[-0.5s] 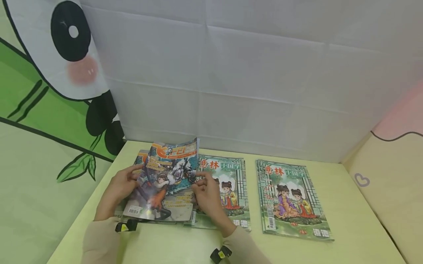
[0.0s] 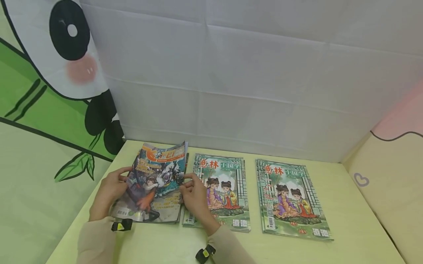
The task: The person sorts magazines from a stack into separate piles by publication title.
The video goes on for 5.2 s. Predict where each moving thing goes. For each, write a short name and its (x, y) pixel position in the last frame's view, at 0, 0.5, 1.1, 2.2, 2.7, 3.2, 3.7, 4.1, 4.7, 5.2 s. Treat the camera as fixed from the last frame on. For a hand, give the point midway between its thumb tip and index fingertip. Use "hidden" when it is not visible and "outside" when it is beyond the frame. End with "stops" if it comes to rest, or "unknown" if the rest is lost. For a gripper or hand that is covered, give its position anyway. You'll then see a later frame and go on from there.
left hand: (123, 175) (121, 178) (125, 178) (129, 173) (146, 167) (163, 166) (175, 168) (180, 170) (186, 180) (188, 182)
right hand: (176, 181) (176, 182) (176, 187) (177, 185) (195, 176) (218, 178) (238, 184) (240, 186) (239, 192) (239, 194)

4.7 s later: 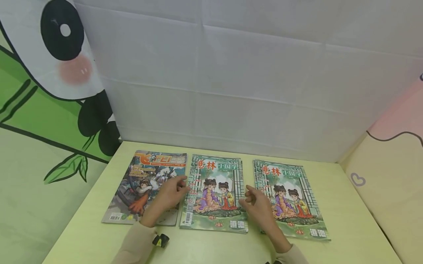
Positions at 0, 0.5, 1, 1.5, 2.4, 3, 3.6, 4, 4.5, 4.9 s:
green magazine with two girls on the cover: (215, 192) (215, 193) (217, 193) (219, 193) (220, 193) (240, 188) (269, 190) (285, 193) (295, 195) (295, 197)
left hand: (183, 182) (184, 183) (187, 184) (184, 185) (185, 187) (204, 183) (232, 183) (246, 185) (256, 190) (258, 190)
right hand: (237, 193) (236, 195) (237, 197) (239, 194) (242, 192) (261, 186) (291, 190) (305, 196) (314, 196) (313, 199)

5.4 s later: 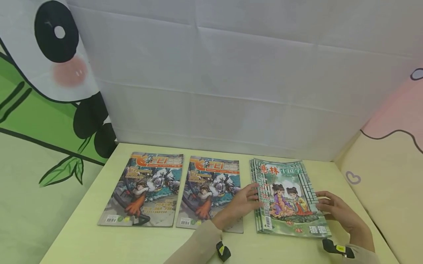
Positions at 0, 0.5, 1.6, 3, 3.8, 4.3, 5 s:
left hand: (255, 192) (257, 196) (219, 182) (185, 179) (186, 180) (185, 181) (186, 188)
right hand: (309, 199) (306, 203) (292, 181) (239, 187) (236, 194) (233, 195) (239, 190)

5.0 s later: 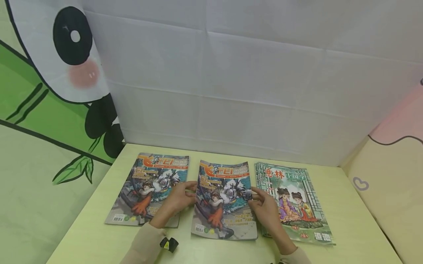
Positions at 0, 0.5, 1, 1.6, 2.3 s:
orange-titled comic magazine: (224, 199) (220, 196) (198, 190) (167, 189) (154, 190)
left hand: (191, 190) (186, 187) (168, 178) (140, 173) (127, 175)
right hand: (244, 194) (240, 191) (219, 183) (189, 181) (176, 182)

